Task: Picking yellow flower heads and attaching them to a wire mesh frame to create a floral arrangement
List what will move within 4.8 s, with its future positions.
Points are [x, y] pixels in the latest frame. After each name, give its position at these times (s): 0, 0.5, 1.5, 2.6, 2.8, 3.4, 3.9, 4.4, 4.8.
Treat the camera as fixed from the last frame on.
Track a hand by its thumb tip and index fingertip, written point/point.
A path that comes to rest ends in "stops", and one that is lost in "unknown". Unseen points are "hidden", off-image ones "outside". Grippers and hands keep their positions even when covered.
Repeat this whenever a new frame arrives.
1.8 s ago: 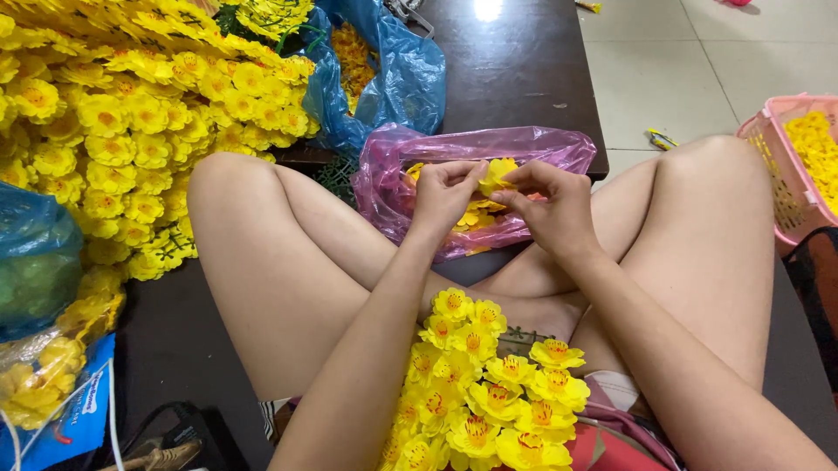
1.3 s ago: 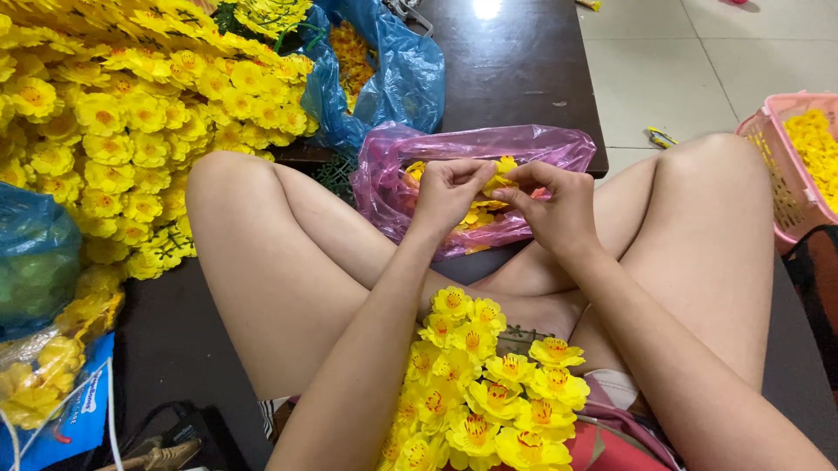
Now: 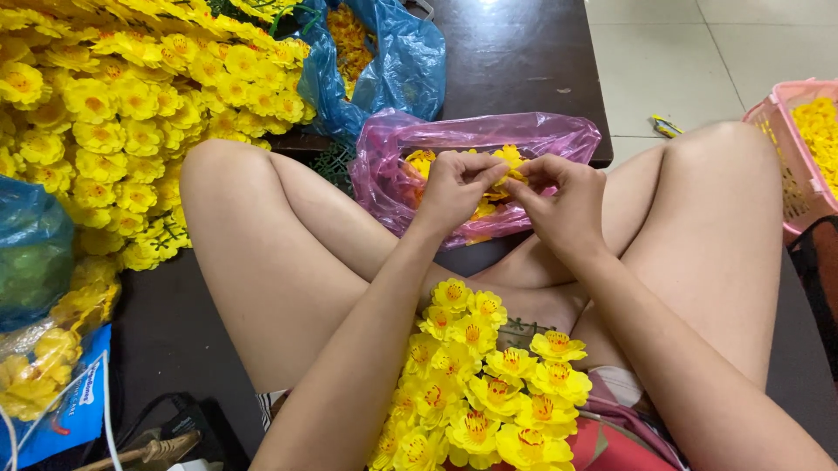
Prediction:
green mesh frame with yellow flowers: [482, 379] [482, 379] [482, 379] [489, 303] [491, 285] [496, 289] [498, 287] [497, 287] [517, 287]
yellow flower head: [507, 166] [509, 165] [508, 175] [528, 169] [530, 167] [512, 179] [507, 211] [499, 217] [501, 220]
left hand: [508, 167]/[513, 161] [505, 166]/[511, 167] [494, 181]/[481, 184] [511, 215]/[511, 222] [493, 187]/[488, 203] [490, 236]/[481, 229] [483, 241]/[475, 240] [476, 236]/[482, 230] [477, 229]/[484, 207]
right hand: [504, 181]/[514, 172] [506, 181]/[521, 173] [504, 182]/[512, 171] [515, 168]/[526, 161] [514, 168]/[525, 158] [502, 200]/[510, 177] [496, 218]/[499, 198] [496, 219]/[507, 205] [492, 222]/[498, 214]

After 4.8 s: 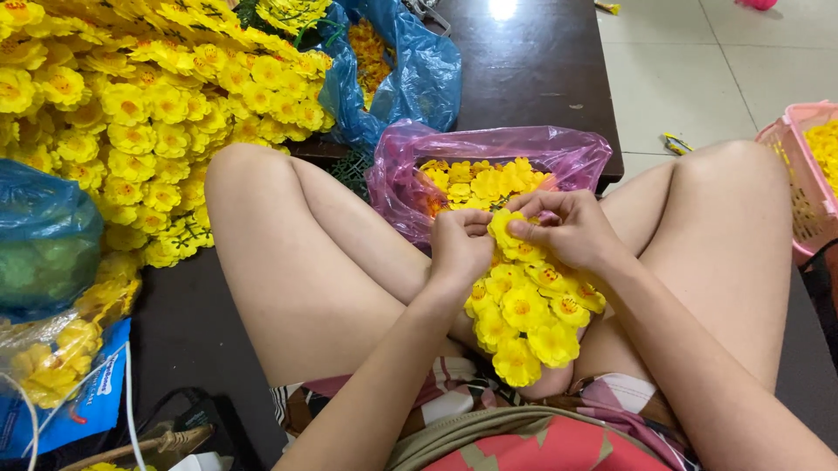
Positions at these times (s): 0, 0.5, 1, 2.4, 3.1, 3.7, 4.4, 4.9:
green mesh frame with yellow flowers: [526, 296] [529, 296] [529, 296] [523, 295] [525, 282] [511, 328] [504, 329] [504, 329]
yellow flower head: [512, 229] [515, 232] [514, 232] [510, 231] [520, 208] [575, 289] [572, 295] hidden
left hand: [488, 238]/[496, 217] [488, 234]/[498, 218] [494, 233]/[499, 219] [488, 234]/[495, 217] [497, 203]/[495, 192] [469, 176]/[471, 182] [479, 224]/[475, 227] [472, 247]/[460, 239]
right hand: [503, 231]/[509, 224] [508, 234]/[515, 227] [510, 230]/[517, 227] [505, 230]/[516, 230] [515, 213]/[530, 178] [551, 318]/[570, 284] [522, 179]/[515, 171] [476, 237]/[479, 225]

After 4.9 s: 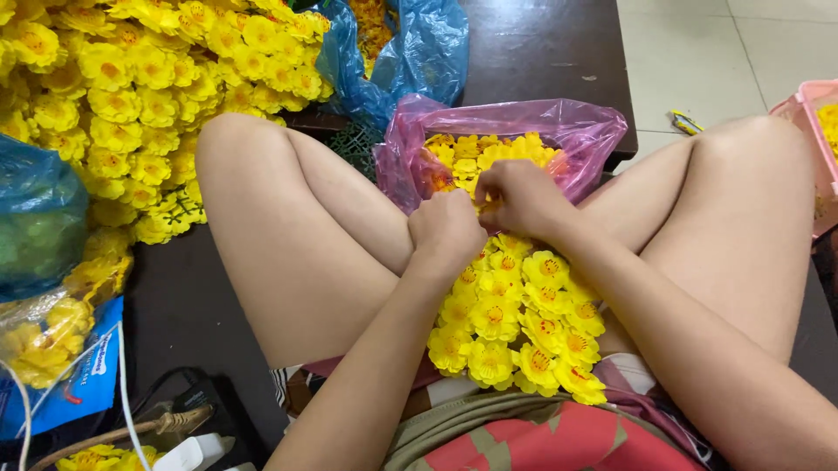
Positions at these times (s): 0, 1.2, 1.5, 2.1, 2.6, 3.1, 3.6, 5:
left hand: [479, 227]/[466, 219] [455, 199]/[462, 196] [449, 182]/[450, 171] [456, 173]/[452, 166] [481, 166]/[482, 165] [477, 159]/[474, 157] [494, 157]/[506, 164] [470, 163]/[476, 163]
right hand: [483, 217]/[486, 204] [494, 216]/[488, 193] [475, 224]/[473, 215] [465, 222]/[474, 209] [487, 175]/[489, 156] [484, 180]/[492, 171] [489, 169]/[504, 163] [464, 211]/[486, 163]

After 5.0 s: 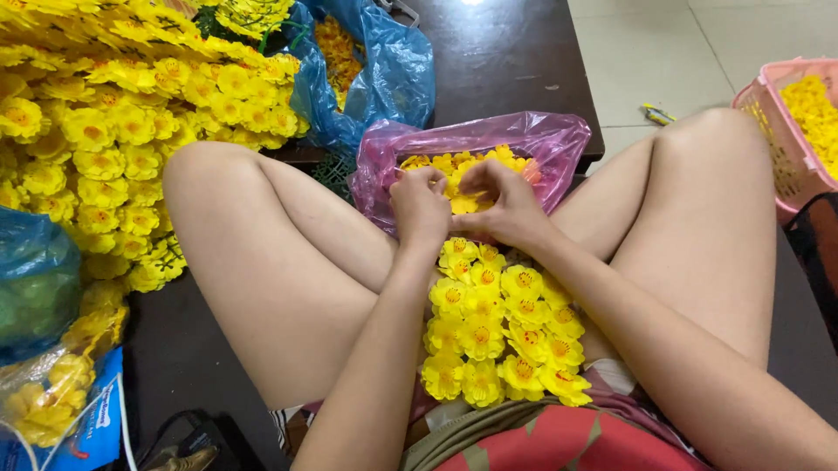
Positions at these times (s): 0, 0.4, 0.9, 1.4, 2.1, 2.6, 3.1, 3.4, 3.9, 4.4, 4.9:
yellow flower head: [463, 205] [465, 184] [465, 180] [478, 187] [548, 149] [525, 168] [520, 159] [506, 161] [510, 161] [485, 164] [487, 165]
left hand: [444, 182]/[449, 181] [452, 183]/[460, 180] [460, 190]/[453, 172] [476, 195]/[463, 166] [420, 177]/[412, 164] [471, 182]/[466, 160] [460, 165]/[462, 165] [471, 164]/[475, 172] [449, 158]/[441, 160] [469, 158]/[465, 150] [477, 153]/[476, 145]
right hand: [441, 229]/[457, 181] [463, 187]/[461, 162] [455, 178]/[448, 166] [480, 174]/[474, 177] [533, 143]/[532, 150] [506, 169]/[505, 171] [497, 160]/[503, 150] [487, 186]/[494, 154] [489, 166]/[503, 148] [479, 179]/[483, 169] [484, 172]/[488, 164]

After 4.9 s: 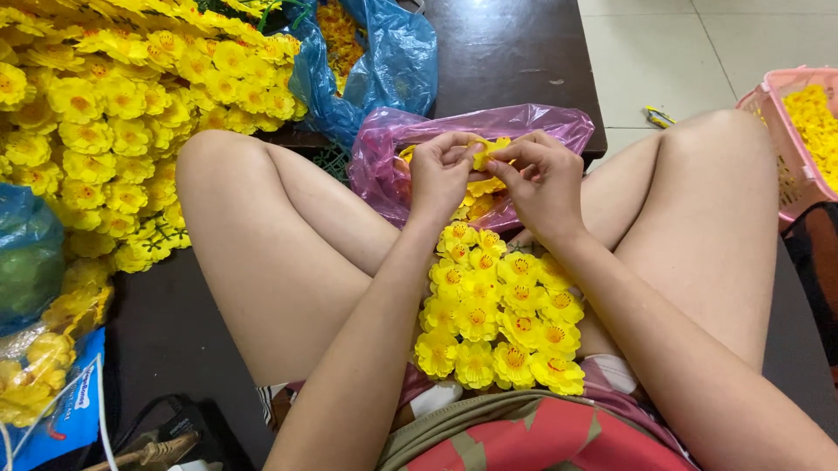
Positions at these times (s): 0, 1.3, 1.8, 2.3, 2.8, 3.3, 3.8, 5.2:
yellow flower head: [490, 154] [497, 153] [527, 150] [523, 150] [513, 153] [529, 139] [494, 157] [504, 153]
left hand: [480, 142]/[479, 134] [488, 152]/[489, 142] [470, 172]/[475, 165] [472, 168]/[467, 152] [491, 153]/[475, 150] [451, 139]/[449, 146] [482, 147]/[473, 146] [493, 149]/[491, 144]
right hand: [487, 161]/[491, 153] [496, 160]/[503, 156] [504, 143]/[510, 135] [505, 145]/[509, 128] [488, 168]/[506, 134] [503, 141]/[521, 120] [483, 172]/[490, 159] [498, 152]/[514, 147]

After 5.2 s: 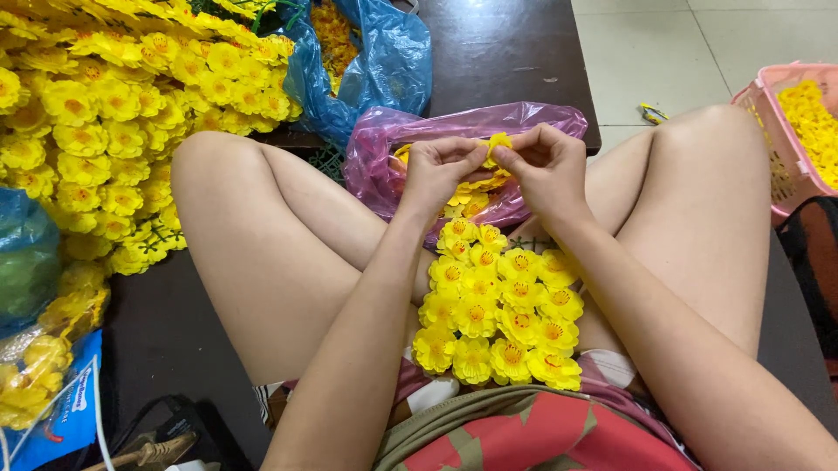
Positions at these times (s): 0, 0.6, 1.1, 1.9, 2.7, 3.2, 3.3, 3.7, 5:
yellow flower head: [557, 268] [557, 268] [557, 268] [550, 272] [545, 246] stops
yellow flower head: [498, 149] [501, 151] [539, 152] [565, 188] [533, 214] stops
left hand: [486, 146]/[485, 141] [486, 143]/[490, 144] [534, 197]/[524, 192] [539, 247]/[534, 243] [522, 209]/[524, 195] [518, 213]/[526, 200] [514, 215]/[525, 200] [518, 212]/[524, 196] [514, 220]/[526, 197]
right hand: [492, 149]/[508, 144] [490, 147]/[499, 138] [531, 148]/[539, 144] [562, 197]/[564, 181] [530, 223]/[536, 206] [532, 218]/[537, 202] [533, 217]/[539, 202] [532, 212]/[539, 197] [531, 220]/[534, 207]

